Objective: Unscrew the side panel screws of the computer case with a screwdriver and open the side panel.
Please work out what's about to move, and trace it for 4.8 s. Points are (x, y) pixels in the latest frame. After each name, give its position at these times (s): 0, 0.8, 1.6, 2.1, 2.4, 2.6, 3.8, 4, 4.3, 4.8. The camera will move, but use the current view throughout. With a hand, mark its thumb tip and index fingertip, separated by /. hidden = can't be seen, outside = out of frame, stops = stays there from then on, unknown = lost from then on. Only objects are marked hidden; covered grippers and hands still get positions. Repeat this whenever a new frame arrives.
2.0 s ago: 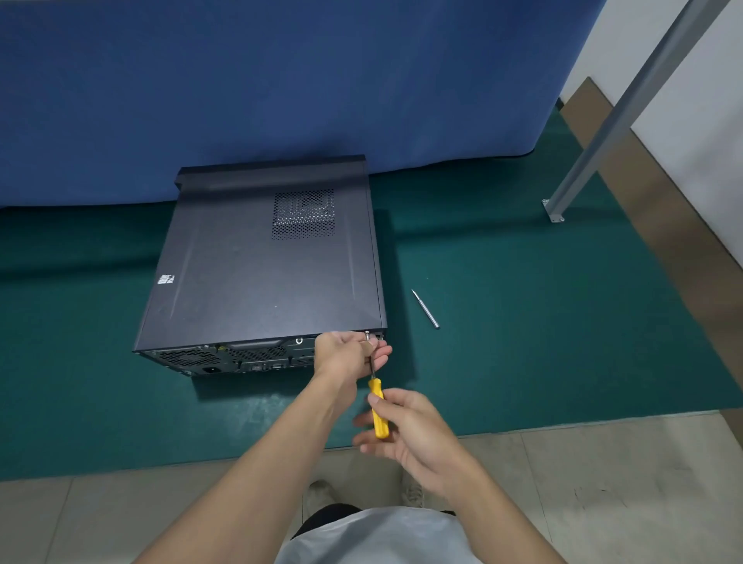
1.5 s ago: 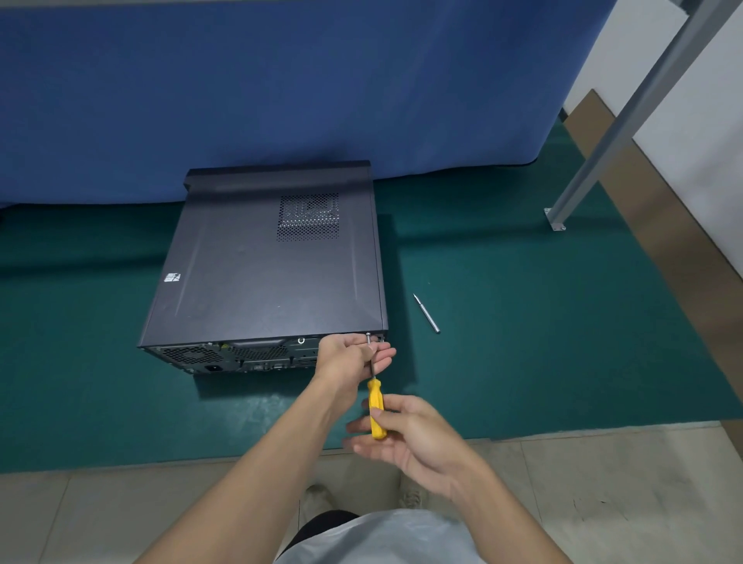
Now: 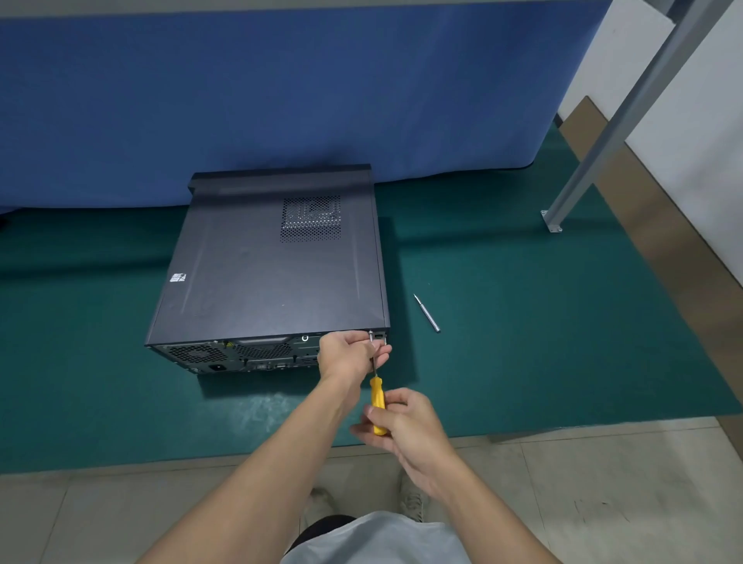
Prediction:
yellow-handled screwdriver: (376, 387) (380, 388) (396, 390) (460, 323) (460, 310) (459, 292) (436, 267) (426, 297) (399, 348) (366, 390)
small silver screw: (370, 334) (371, 334) (375, 341) (416, 332) (420, 325) (420, 309) (423, 244) stops
left hand: (374, 347)/(370, 338) (374, 345)/(375, 340) (376, 336)/(379, 340) (417, 329)/(417, 333) (422, 314)/(420, 322) (409, 295)/(404, 284) (376, 256)/(355, 238) (360, 265)/(358, 255) (345, 319)/(340, 312) (341, 323)/(365, 343)
right hand: (365, 407)/(367, 403) (366, 405)/(372, 398) (394, 417)/(396, 403) (422, 323)/(426, 330) (425, 317)/(425, 320) (431, 298)/(432, 303) (423, 266)/(431, 277) (419, 297)/(416, 310) (395, 347)/(382, 360) (364, 387)/(355, 394)

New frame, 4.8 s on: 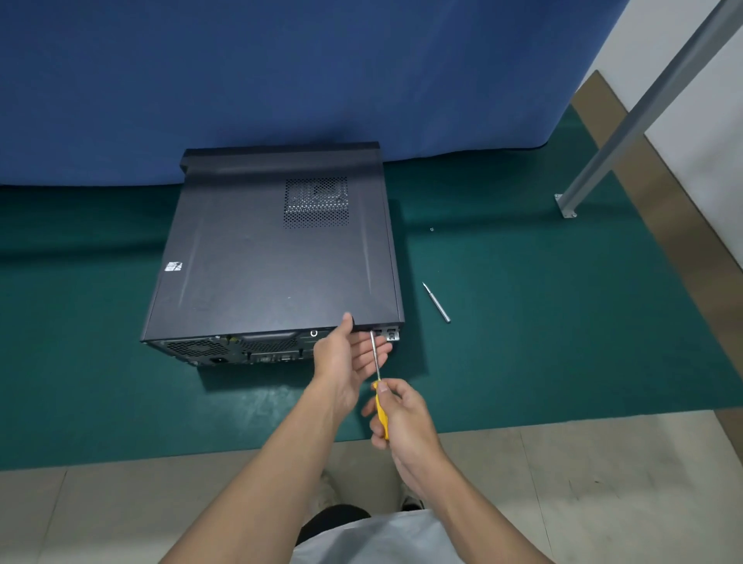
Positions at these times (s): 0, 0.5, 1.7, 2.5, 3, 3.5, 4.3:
left hand: (352, 317)/(377, 337) (351, 314)/(377, 336) (376, 351)/(374, 337) (376, 349)/(376, 339) (376, 347)/(373, 338) stops
right hand: (378, 385)/(368, 393) (376, 383)/(362, 391) (369, 382)/(353, 396) (367, 400)/(360, 403) (371, 398)/(366, 397) (371, 403)/(372, 394) (369, 402)/(367, 399)

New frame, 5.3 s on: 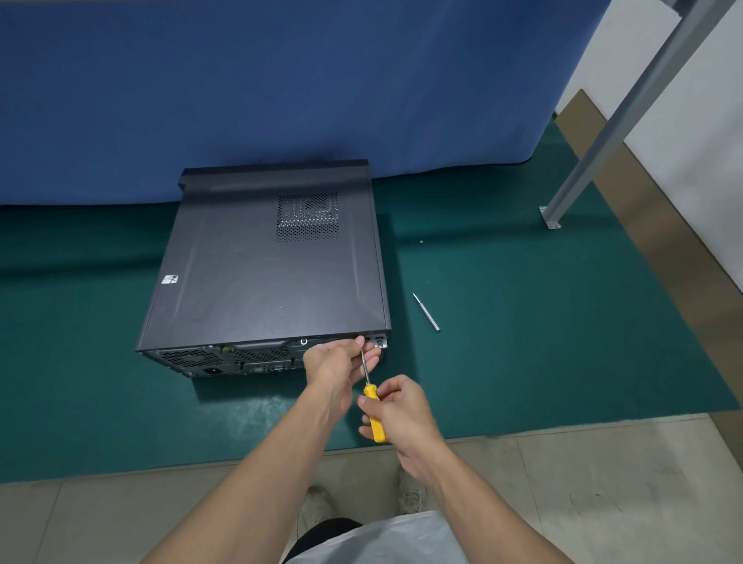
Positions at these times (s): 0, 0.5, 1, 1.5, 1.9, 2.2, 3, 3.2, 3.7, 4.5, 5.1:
yellow-handled screwdriver: (370, 393) (436, 349) (440, 306) (431, 243) (427, 243) (432, 266) (362, 376) (356, 397) (319, 397) (215, 404) (212, 404)
small dark screw: (361, 344) hidden hidden hidden hidden (425, 247) stops
left hand: (363, 344)/(365, 345) (383, 341)/(385, 342) (383, 303)/(382, 294) (354, 263)/(332, 246) (353, 263)/(331, 247) (352, 261)/(333, 243) (311, 323)/(318, 357) (315, 323)/(329, 347) (301, 327)/(316, 349) (205, 330)/(226, 353) (205, 331)/(224, 352)
right hand: (359, 399)/(373, 393) (406, 342)/(410, 351) (419, 302)/(423, 315) (434, 243)/(435, 247) (429, 244)/(436, 243) (425, 268)/(433, 266) (362, 372)/(350, 394) (355, 385)/(343, 406) (321, 383)/(307, 403) (220, 389)/(204, 413) (216, 394)/(194, 412)

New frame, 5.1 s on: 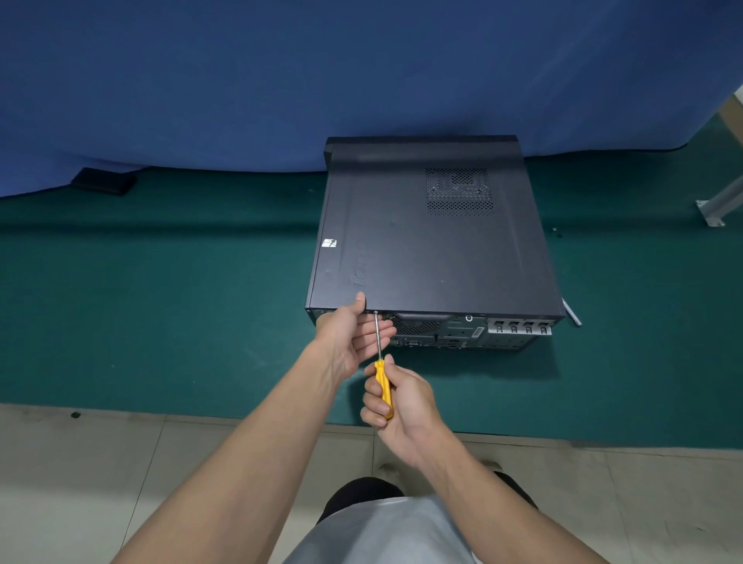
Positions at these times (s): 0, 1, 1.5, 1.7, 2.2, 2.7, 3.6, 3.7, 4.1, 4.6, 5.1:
left hand: (369, 297)/(383, 320) (381, 326)/(384, 324) (379, 324)/(383, 322) (377, 325)/(378, 320) (377, 326)/(378, 320) (379, 325)/(382, 322) (379, 327)/(382, 323) (379, 325)/(376, 321) (381, 326)/(377, 321) (377, 323)/(378, 321) (380, 314)/(381, 319)
right hand: (383, 359)/(367, 374) (370, 387)/(359, 391) (365, 399)/(362, 394) (365, 402)/(371, 394) (363, 401)/(357, 397) (366, 396)/(359, 393) (369, 394)/(367, 387) (366, 399)/(371, 389) (360, 398)/(368, 385) (365, 392)/(368, 382) (361, 395)/(376, 382)

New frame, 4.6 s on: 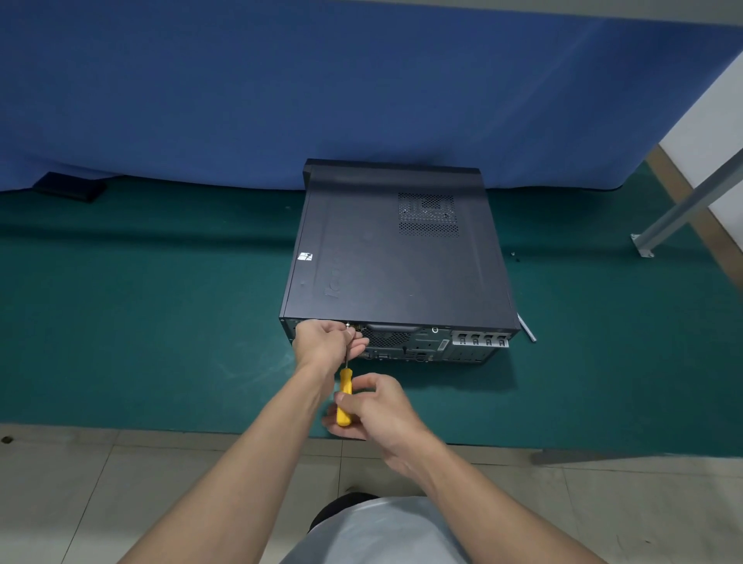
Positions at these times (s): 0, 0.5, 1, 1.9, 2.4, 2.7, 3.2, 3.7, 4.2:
yellow-handled screwdriver: (346, 378) (350, 379) (413, 378) (545, 255) (500, 251) (519, 241) (483, 286) (419, 341) (418, 346)
small silver screw: (347, 326) (349, 327) hidden hidden hidden (497, 253) (497, 253) hidden hidden
left hand: (349, 333)/(351, 331) (352, 325)/(353, 330) (361, 319)/(364, 321) (459, 245)/(438, 223) (452, 247)/(431, 226) (455, 245)/(431, 225) (422, 284)/(414, 260) (328, 315)/(361, 273) (324, 314)/(351, 276)
right hand: (336, 399)/(339, 390) (331, 401)/(346, 389) (399, 395)/(405, 387) (534, 256)/(529, 264) (504, 255)/(502, 258) (514, 240)/(511, 241) (449, 268)/(454, 277) (397, 311)/(397, 332) (388, 312)/(396, 331)

